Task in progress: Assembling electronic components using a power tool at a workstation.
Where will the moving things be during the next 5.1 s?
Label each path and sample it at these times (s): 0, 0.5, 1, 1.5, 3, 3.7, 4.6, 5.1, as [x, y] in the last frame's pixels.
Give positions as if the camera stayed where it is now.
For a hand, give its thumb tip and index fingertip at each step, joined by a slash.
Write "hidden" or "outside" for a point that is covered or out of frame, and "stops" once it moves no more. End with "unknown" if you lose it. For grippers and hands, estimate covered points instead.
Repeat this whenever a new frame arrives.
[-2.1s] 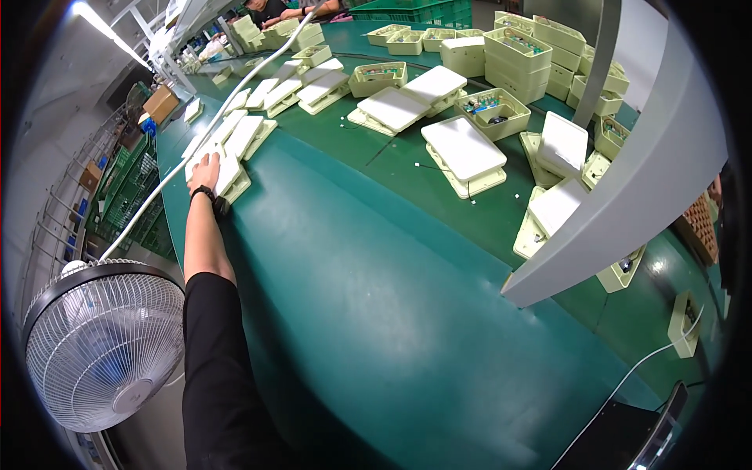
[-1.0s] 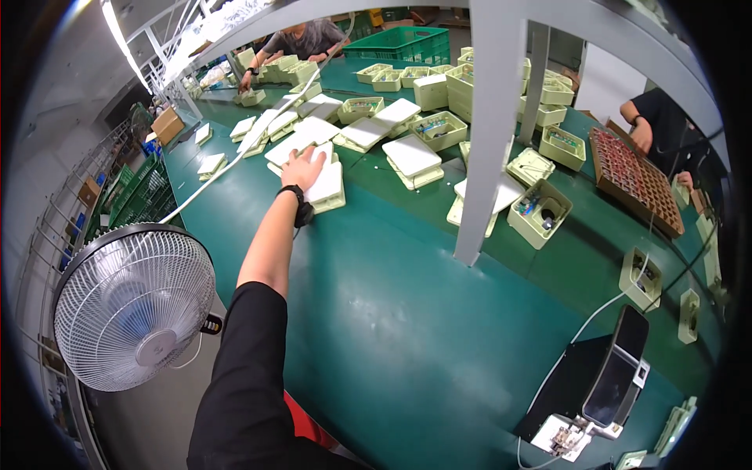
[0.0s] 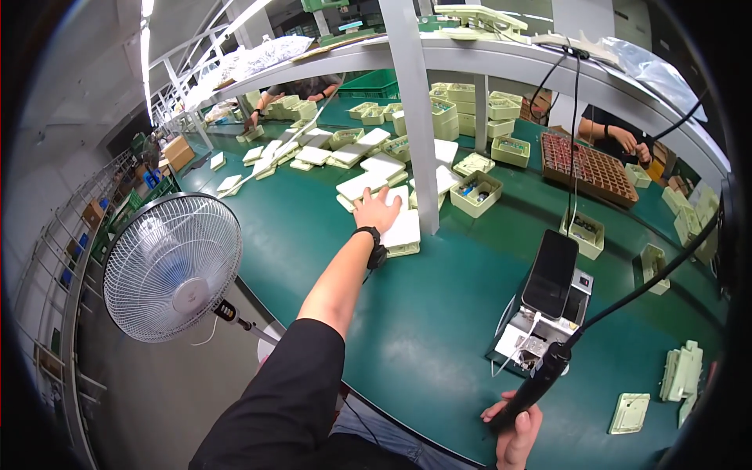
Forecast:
stack of white panels with pale green covers: [382, 209] [383, 213] [383, 216] [386, 264] [493, 210] [504, 207] [468, 185] [468, 185]
black electric screwdriver: [531, 388] [534, 389] [538, 387] [547, 387] [569, 368] [560, 376] [568, 399] hidden
right hand: [522, 410]/[507, 392] [525, 415]/[507, 396] [530, 411]/[510, 395] [532, 412]/[510, 397] [539, 409]/[513, 395] [540, 406]/[519, 393] [574, 402]/[555, 392] [583, 440]/[599, 432]

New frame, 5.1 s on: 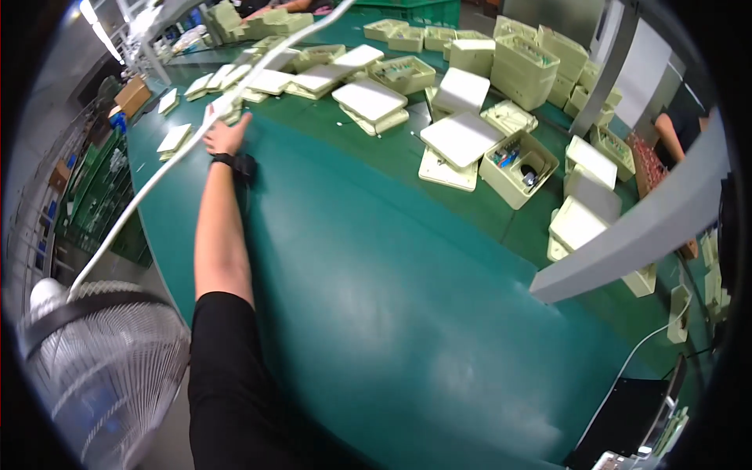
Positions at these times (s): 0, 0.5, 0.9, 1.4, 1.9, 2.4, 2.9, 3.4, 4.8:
white panel with pale green cover: [226, 108] [221, 108] [232, 121] [355, 223] [524, 261] [481, 148] [526, 167] stops
left hand: [250, 114]/[208, 106] [236, 116]/[216, 110] [242, 136]/[222, 125] [367, 282]/[351, 241] [537, 336]/[560, 299] [561, 235]/[575, 212] [539, 445]/[541, 447] outside outside
right hand: outside outside outside outside outside outside outside/[602, 467] unknown

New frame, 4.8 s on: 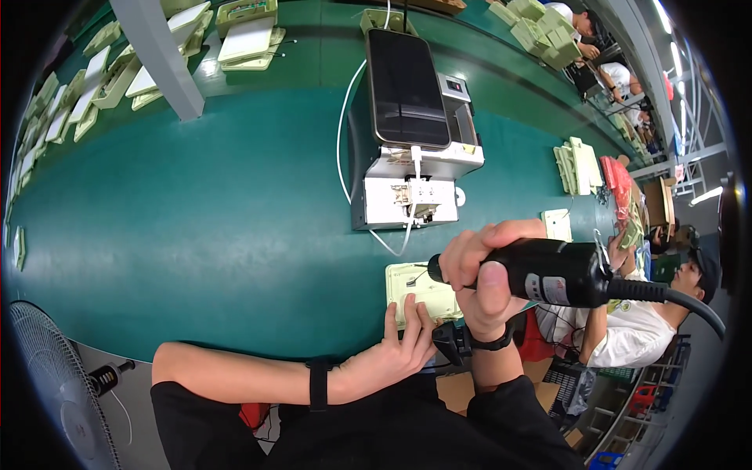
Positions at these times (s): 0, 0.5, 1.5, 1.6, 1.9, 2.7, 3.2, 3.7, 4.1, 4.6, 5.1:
black electric screwdriver: [526, 271] [520, 293] [499, 314] [500, 316] [519, 326] [626, 282] [577, 326] [550, 307] [638, 343] [525, 374] [509, 367]
pale green lid with wire: [421, 293] [419, 315] [409, 321] [409, 321] [411, 320] [395, 325] [394, 327] [394, 327] [419, 311] [412, 305] [415, 304]
left hand: [416, 347]/[416, 326] [422, 366]/[414, 341] [409, 375]/[409, 353] [408, 375]/[408, 353] [408, 371]/[406, 347] [394, 376]/[406, 344] [389, 375]/[407, 344] [390, 384]/[406, 348] [403, 383]/[426, 352] [404, 383]/[425, 350] [395, 387]/[386, 365]
right hand: [486, 269]/[496, 235] [493, 287]/[496, 261] [455, 327]/[465, 269] [459, 329]/[467, 269] [484, 336]/[489, 271] [544, 262]/[567, 208] [533, 316]/[549, 279] [507, 288]/[520, 269] [608, 309]/[614, 263] [478, 366]/[501, 307] [448, 352]/[474, 315]

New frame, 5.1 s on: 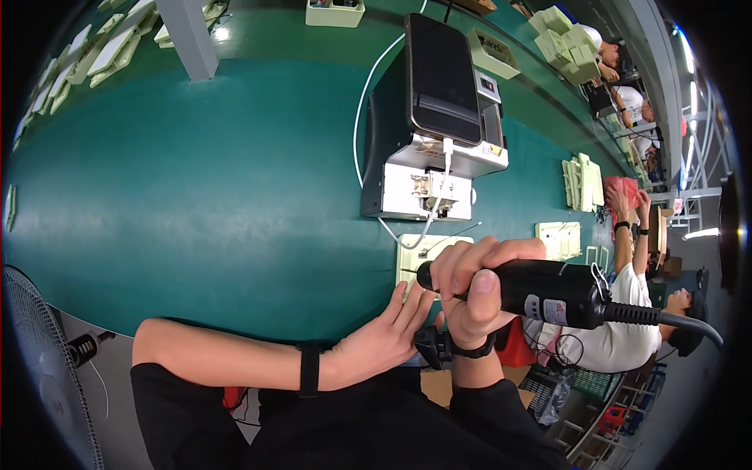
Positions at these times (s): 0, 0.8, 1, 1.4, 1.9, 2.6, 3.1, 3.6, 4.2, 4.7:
black electric screwdriver: [519, 289] [585, 245] [584, 291] [573, 281] [567, 281] [587, 252] [566, 322] [559, 314] [589, 226] [561, 326]
pale green lid with wire: [430, 266] [438, 266] [439, 266] [441, 266] [439, 264] [443, 259] [446, 258] [445, 255] [455, 259] [452, 254]
left hand: [401, 342]/[395, 322] [408, 336]/[430, 310] [408, 334]/[429, 308] [403, 333]/[426, 309] [404, 334]/[429, 309] [401, 330]/[422, 305] [397, 335]/[419, 304] [393, 336]/[420, 302] [408, 330]/[417, 310] [403, 334]/[413, 308]
right hand: [478, 273]/[493, 255] [562, 225]/[570, 200] [570, 270]/[578, 251] [557, 261]/[563, 253] [557, 256]/[560, 254] [567, 232]/[573, 208] [555, 307]/[563, 292] [549, 298]/[554, 291] [566, 195]/[570, 182] [552, 319]/[558, 298]

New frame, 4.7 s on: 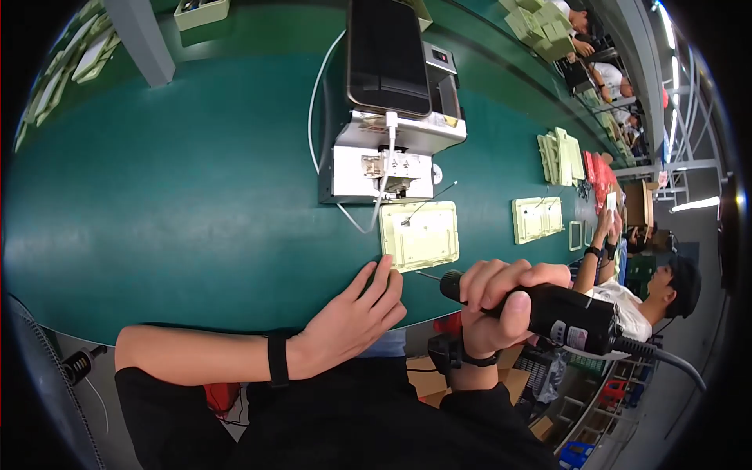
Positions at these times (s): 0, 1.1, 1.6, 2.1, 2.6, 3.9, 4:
black electric screwdriver: [538, 308] [544, 284] [553, 305] [571, 360] [578, 343] [470, 281] [470, 279]
pale green lid with wire: [419, 236] [350, 306] [101, 173] stops
pale green lid with wire: [528, 220] [528, 220] [528, 220] [527, 217] [441, 235] [369, 288] [369, 287]
pale green lid with wire: [551, 215] [551, 215] [551, 215] [551, 215] [509, 233] [476, 233] [476, 233]
left hand: [379, 322]/[386, 295] [337, 354]/[350, 321] [146, 246]/[128, 197] [540, 260]/[560, 242] [473, 271]/[497, 244] [368, 340]/[381, 314] [368, 340]/[381, 314]
right hand: [526, 300]/[533, 277] [550, 269]/[550, 256] [547, 290]/[546, 281] [553, 348]/[566, 345] [571, 336]/[573, 326] [426, 274]/[452, 247] [427, 272]/[452, 245]

